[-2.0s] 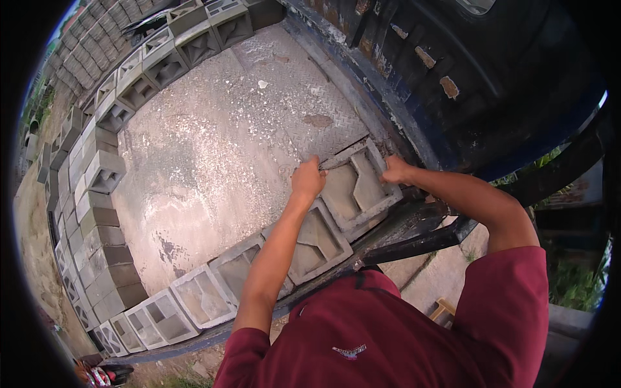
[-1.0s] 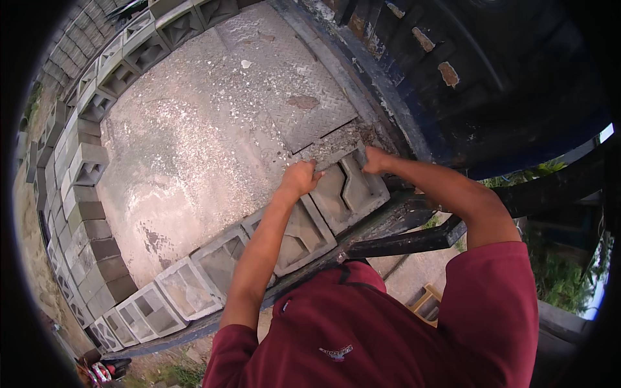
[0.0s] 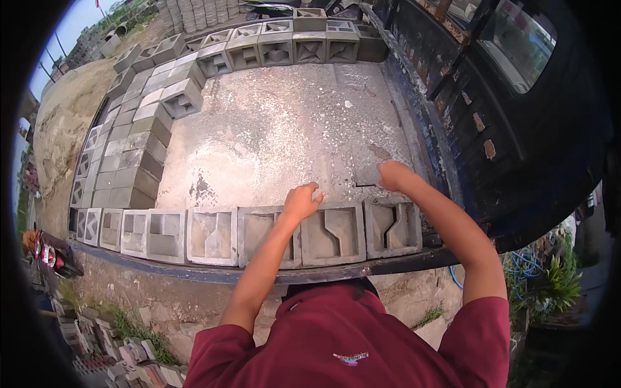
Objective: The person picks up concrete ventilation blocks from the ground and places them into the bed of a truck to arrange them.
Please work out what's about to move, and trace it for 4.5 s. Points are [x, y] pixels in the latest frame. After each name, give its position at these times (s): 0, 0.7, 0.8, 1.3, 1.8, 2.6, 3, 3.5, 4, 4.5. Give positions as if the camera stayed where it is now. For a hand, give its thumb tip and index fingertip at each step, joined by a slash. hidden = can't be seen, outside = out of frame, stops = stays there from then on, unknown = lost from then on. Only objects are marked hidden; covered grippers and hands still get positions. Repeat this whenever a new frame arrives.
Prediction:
left hand: [323, 195]/[316, 190] [210, 312]/[207, 309] [205, 325]/[204, 323] [149, 339]/[150, 338] [102, 305]/[104, 306] [89, 270]/[91, 272] [85, 241]/[87, 243] [78, 184]/[80, 185] [79, 149]/[80, 151] [89, 114]/[90, 115]
right hand: [386, 180]/[385, 177] [231, 296]/[235, 292] [208, 306]/[212, 303] [140, 310]/[141, 308] [96, 281]/[99, 279] [95, 257]/[98, 255] [88, 232]/[92, 230] [86, 184]/[88, 184] [85, 139]/[87, 139] [92, 108]/[95, 106]

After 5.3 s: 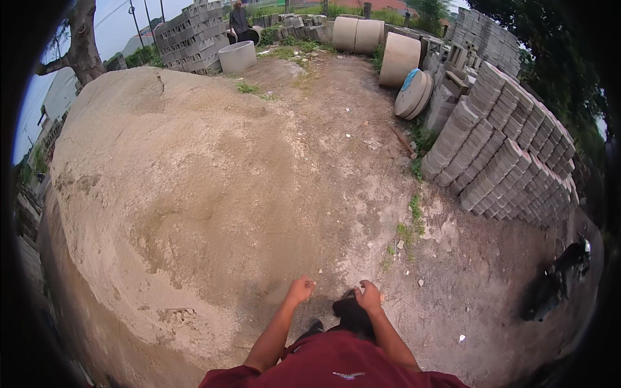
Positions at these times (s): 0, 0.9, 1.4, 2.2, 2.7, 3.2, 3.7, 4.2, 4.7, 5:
left hand: [316, 284]/[312, 282] [365, 135]/[362, 137] [364, 88]/[362, 90] [371, 68]/[369, 70] [362, 58]/[360, 60] [360, 47]/[357, 49] [351, 42]/[348, 43] [339, 38]/[337, 40] [328, 32]/[326, 34] [318, 32]/[316, 33]
right hand: [356, 289]/[361, 285] [383, 148]/[385, 150] [384, 93]/[387, 95] [380, 71]/[382, 74] [373, 57]/[376, 60] [369, 47]/[371, 49] [358, 41]/[360, 42] [344, 35]/[345, 37] [333, 31]/[333, 32] [323, 30]/[323, 31]

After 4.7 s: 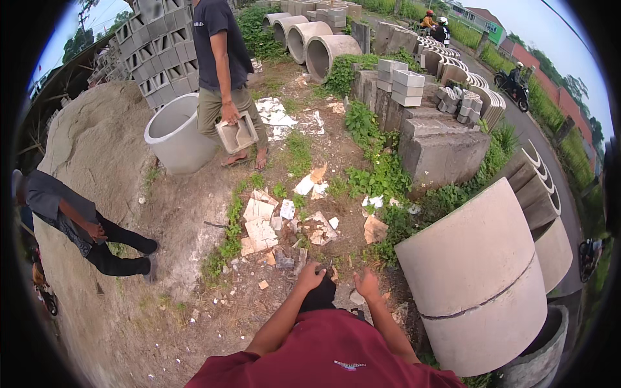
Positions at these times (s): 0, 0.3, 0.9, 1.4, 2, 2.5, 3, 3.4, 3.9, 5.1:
left hand: [326, 271]/[319, 264] [331, 215]/[325, 213] [318, 130]/[312, 132] [312, 86]/[308, 90] [292, 55]/[289, 59] [277, 42]/[274, 45] [263, 36]/[262, 38] [255, 35]/[254, 37] [250, 37]/[250, 39] [240, 62]/[240, 68]
right hand: [356, 274]/[365, 270] [362, 217]/[369, 214] [339, 120]/[342, 120] [330, 88]/[333, 90] [305, 53]/[307, 54] [287, 37]/[288, 38] [272, 34]/[274, 35] [265, 33]/[266, 34] [253, 33]/[254, 35] [241, 60]/[242, 61]

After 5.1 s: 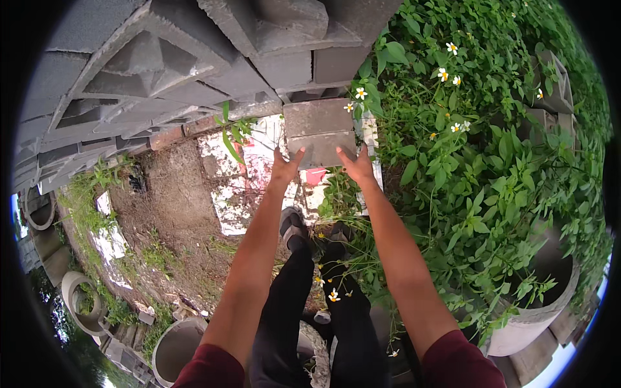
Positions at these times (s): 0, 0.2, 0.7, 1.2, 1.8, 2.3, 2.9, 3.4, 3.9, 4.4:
gray concrete ventilation block: [321, 149] [319, 153] [324, 166] [322, 186] [214, 382] outside [97, 367] [58, 324] hidden hidden
left hand: [305, 150]/[279, 147] [306, 158]/[287, 150] [292, 160]/[292, 171] [290, 189]/[297, 192] outside/[207, 381] outside [112, 382]/[112, 374] [70, 337]/[70, 331] unknown
right hand: [337, 152]/[362, 145] [332, 155]/[350, 145] [355, 157]/[356, 169] [344, 191]/[348, 191] outside/[270, 357] outside [91, 365]/[86, 349] unknown

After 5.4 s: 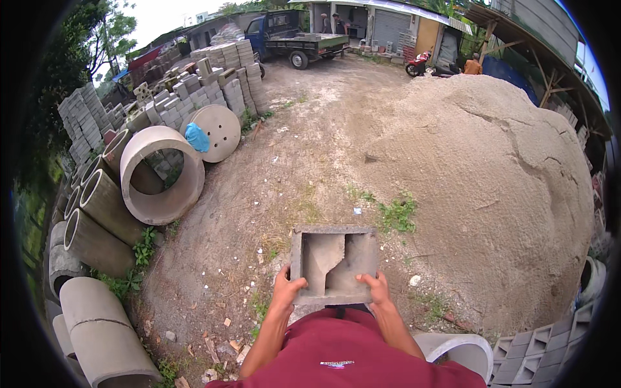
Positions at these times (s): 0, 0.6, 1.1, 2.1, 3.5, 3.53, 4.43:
gray concrete ventilation block: [334, 265] [325, 141] [319, 96] [316, 64] [337, 49] [337, 49] [346, 45]
left hand: [304, 281]/[300, 264] [307, 149]/[303, 145] [305, 99]/[303, 100] [308, 65]/[307, 67] [331, 49]/[330, 50] [332, 49]/[330, 50] [342, 45]/[340, 46]
right hand: [359, 277]/[359, 266] [342, 144]/[343, 144] [330, 97]/[331, 100] [323, 64]/[324, 66] [341, 49]/[341, 51] [341, 49]/[342, 51] [350, 45]/[350, 46]

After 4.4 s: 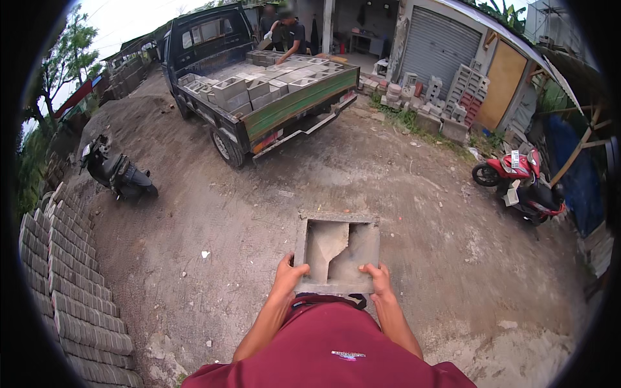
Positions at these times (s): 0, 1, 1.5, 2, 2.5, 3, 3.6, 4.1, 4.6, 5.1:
gray concrete ventilation block: [338, 253] [362, 126] [366, 100] [376, 84] [379, 73] [376, 64] [356, 58] [332, 53] [316, 51] [308, 53]
left hand: [308, 270]/[301, 255] [353, 131]/[344, 132] [358, 101]/[351, 102] [370, 85]/[363, 87] [374, 74]/[368, 75] [373, 64]/[366, 66] [358, 58]/[352, 61] [335, 54]/[329, 57] [321, 52]/[317, 54] [314, 53]/[310, 56]
right hand: [362, 270]/[361, 261] [378, 126]/[375, 128] [378, 102]/[376, 104] [386, 85]/[384, 87] [387, 75]/[386, 77] [384, 66]/[382, 68] [363, 57]/[360, 59] [338, 52]/[335, 53] [318, 49]/[315, 52] [309, 50]/[306, 53]

